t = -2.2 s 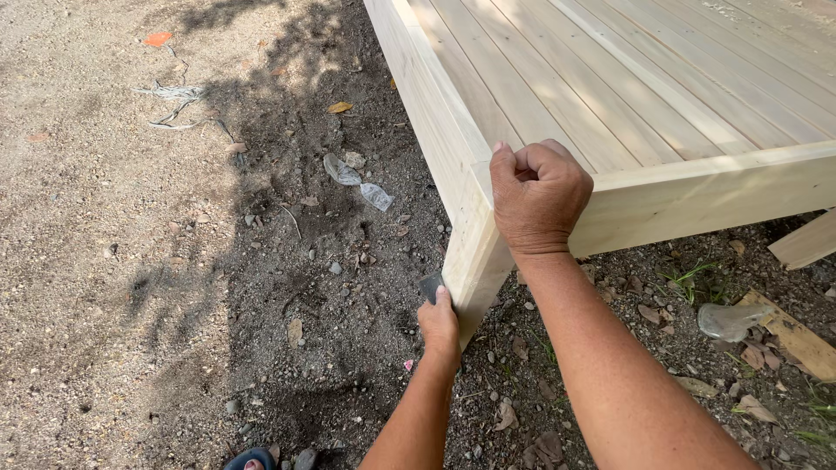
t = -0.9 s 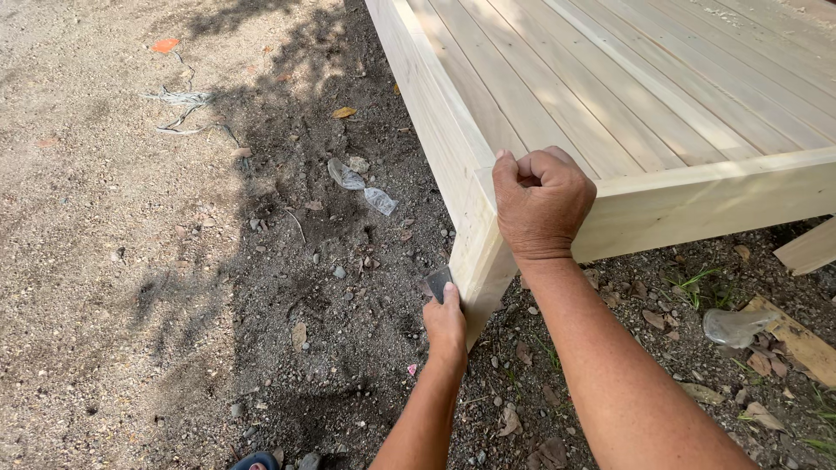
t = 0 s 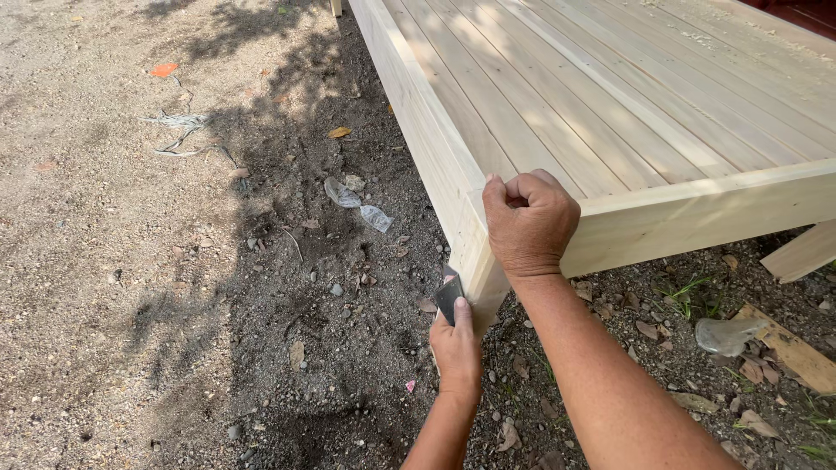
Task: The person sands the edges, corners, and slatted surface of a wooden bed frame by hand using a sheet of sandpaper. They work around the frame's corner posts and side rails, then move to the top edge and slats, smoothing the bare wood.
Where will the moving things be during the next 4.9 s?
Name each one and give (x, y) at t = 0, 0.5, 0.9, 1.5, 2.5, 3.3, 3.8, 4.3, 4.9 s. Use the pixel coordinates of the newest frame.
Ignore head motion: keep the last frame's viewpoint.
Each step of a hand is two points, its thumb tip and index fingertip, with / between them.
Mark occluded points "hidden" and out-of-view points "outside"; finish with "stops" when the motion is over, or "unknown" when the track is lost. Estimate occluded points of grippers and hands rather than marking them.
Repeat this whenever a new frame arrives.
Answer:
dark gray sandpaper sheet: (448, 295) (451, 292) (454, 294) (431, 310) (431, 329) (426, 332) (423, 344) (422, 354) (418, 341)
left hand: (456, 295)/(462, 293) (461, 288)/(456, 271) (465, 290)/(458, 267) (437, 301)/(450, 304) (439, 320)/(448, 318) (434, 321)/(444, 324) (430, 335)/(446, 345) (429, 341)/(439, 347) (425, 330)/(440, 342)
right hand: (495, 179)/(506, 207) (493, 180)/(506, 208) (492, 179)/(503, 206) (506, 171)/(502, 202) (502, 173)/(512, 213) (485, 201)/(492, 208) (463, 227)/(490, 207) (465, 239)/(496, 216) (471, 238)/(500, 217)

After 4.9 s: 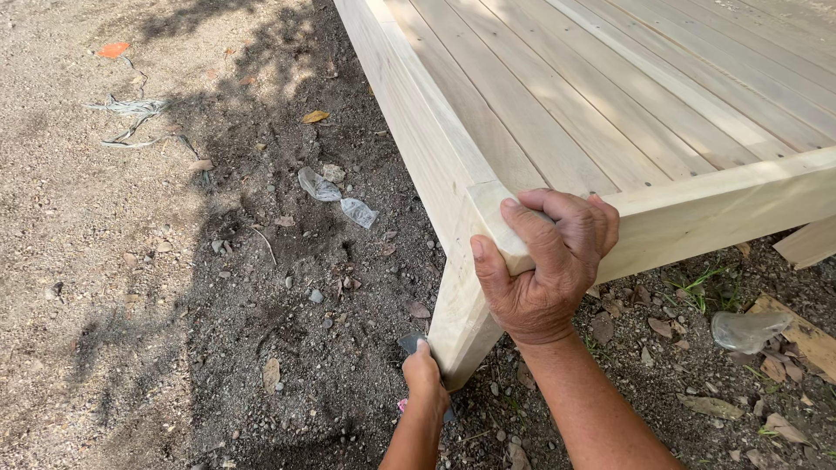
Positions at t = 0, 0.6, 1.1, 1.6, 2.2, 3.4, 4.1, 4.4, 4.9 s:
dark gray sandpaper sheet: (410, 345) (426, 315) (423, 281) (429, 272) (441, 219) (414, 232) (419, 262) (417, 295) (430, 310)
left hand: (418, 332)/(434, 344) (437, 312)/(451, 316) (434, 276)/(457, 288) (440, 275)/(457, 272) (450, 243)/(462, 228) (427, 237)/(437, 239) (432, 259)/(447, 256) (421, 269)/(434, 289) (454, 289)/(457, 310)
right hand: (470, 240)/(505, 213) (476, 235)/(509, 211) (473, 235)/(506, 207) (506, 236)/(504, 199) (499, 229)/(499, 199) (471, 208)/(470, 182) (480, 221)/(482, 192) (495, 234)/(499, 200) (517, 252)/(522, 216)

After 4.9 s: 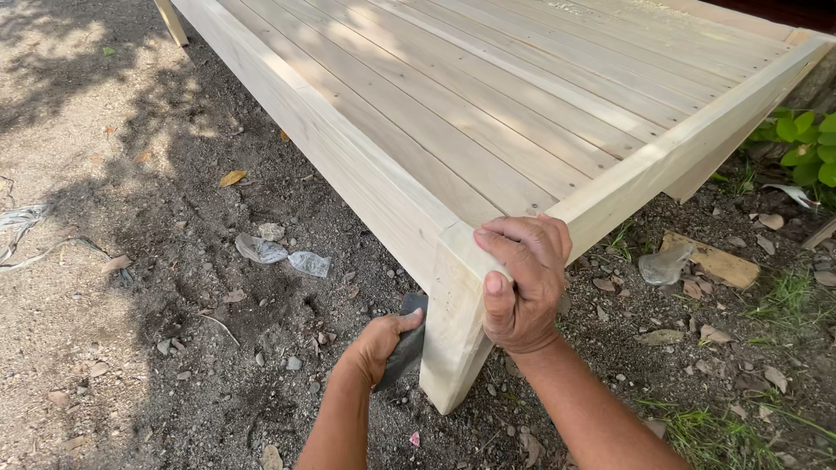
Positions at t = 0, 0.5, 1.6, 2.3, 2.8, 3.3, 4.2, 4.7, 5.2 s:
dark gray sandpaper sheet: (406, 337) (418, 332) (406, 304) (330, 305) (311, 309) (380, 283) (392, 321) (405, 315) (347, 314)
left hand: (422, 310)/(431, 328) (425, 325)/(439, 335) (450, 303)/(391, 286) (366, 305)/(325, 296) (349, 302)/(343, 291) (404, 275)/(358, 267) (426, 308)/(377, 302) (423, 308)/(375, 294) (365, 310)/(366, 301)
right hand: (486, 273)/(476, 237) (485, 251)/(481, 234) (459, 185)/(481, 209) (407, 217)/(424, 229) (386, 224)/(403, 243) (385, 221)/(401, 234) (391, 217)/(409, 235) stops

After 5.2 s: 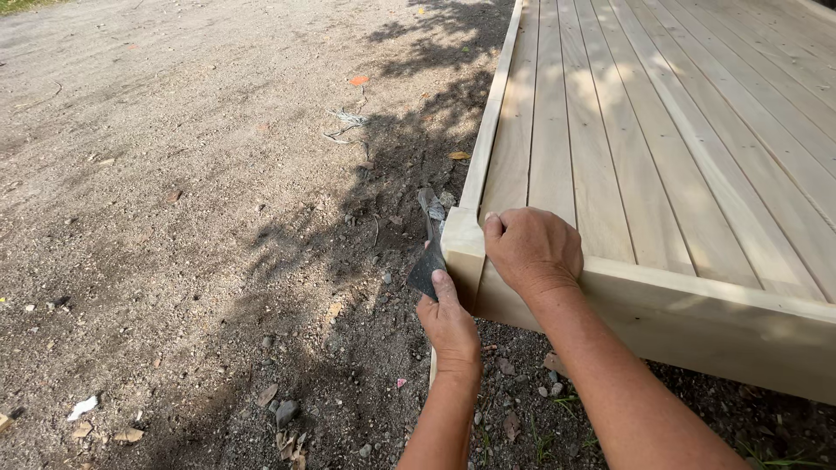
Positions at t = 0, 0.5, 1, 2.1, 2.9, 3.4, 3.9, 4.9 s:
dark gray sandpaper sheet: (427, 265) (423, 262) (421, 284) (429, 275) (413, 308) (420, 233) (430, 229) (435, 301)
left hand: (435, 268)/(449, 272) (428, 274)/(444, 287) (425, 289)/(444, 294) (444, 288)/(456, 281) (417, 302)/(440, 305) (479, 231)/(468, 211) (483, 230)/(481, 211) (448, 307)/(431, 289)
right hand: (493, 219)/(503, 243) (494, 218)/(505, 243) (494, 216)/(508, 244) (494, 219)/(506, 244) (493, 218)/(504, 247) (516, 195)/(513, 219) (526, 187)/(511, 224) (503, 212)/(517, 239)

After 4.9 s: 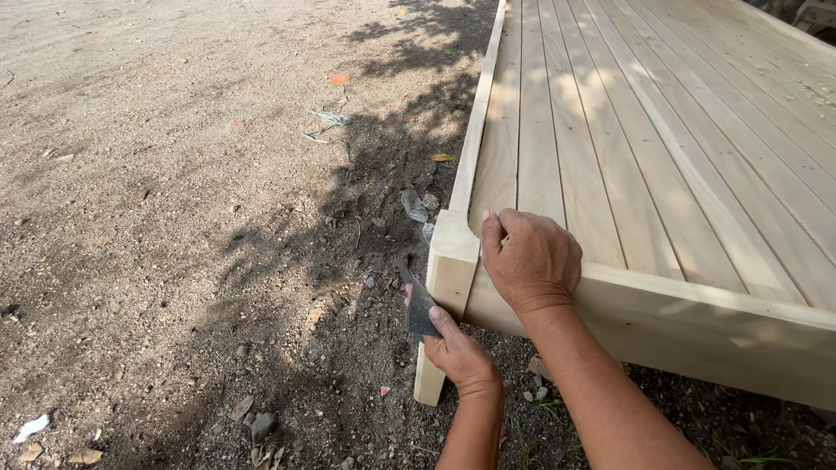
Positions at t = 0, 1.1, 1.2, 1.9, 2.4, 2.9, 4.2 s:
dark gray sandpaper sheet: (419, 305) (403, 313) (407, 281) (415, 316) (419, 325) (398, 311) (412, 326)
left hand: (433, 312)/(415, 293) (409, 310)/(424, 316) (414, 293)/(424, 305) (427, 312)/(403, 294) (432, 320)/(407, 306) (409, 313)/(427, 312) (418, 327)/(435, 326)

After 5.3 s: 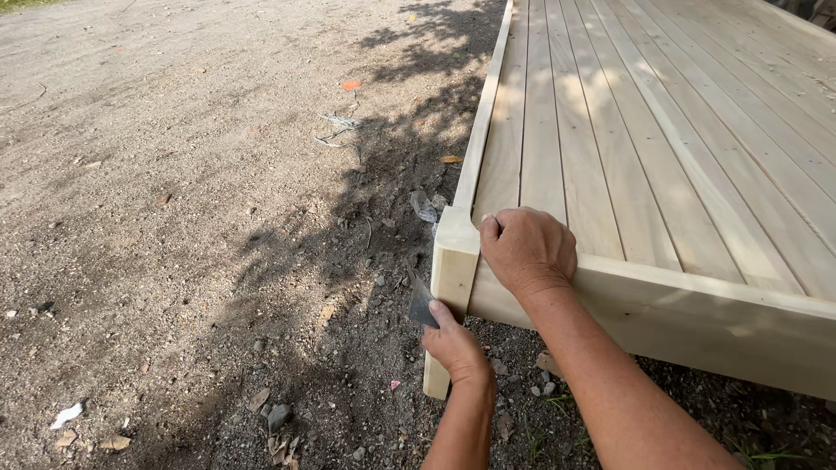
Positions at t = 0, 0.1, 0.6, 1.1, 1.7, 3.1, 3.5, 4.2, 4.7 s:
dark gray sandpaper sheet: (422, 302) (426, 264) (419, 248) (418, 248) (421, 302) (416, 265) (422, 228) (461, 233) (472, 246)
left hand: (433, 298)/(437, 291) (449, 278)/(427, 260) (461, 273)/(435, 245) (459, 271)/(434, 242) (433, 302)/(413, 279) (427, 271)/(441, 268) (426, 235)/(429, 263) (514, 257)/(512, 232) (523, 269)/(521, 244)
right hand: (492, 220)/(502, 243) (493, 220)/(503, 243) (485, 218)/(498, 243) (485, 218)/(497, 241) (483, 218)/(496, 243) (483, 218)/(495, 240) (490, 220)/(500, 243) (556, 193)/(535, 238) (548, 198)/(544, 241)

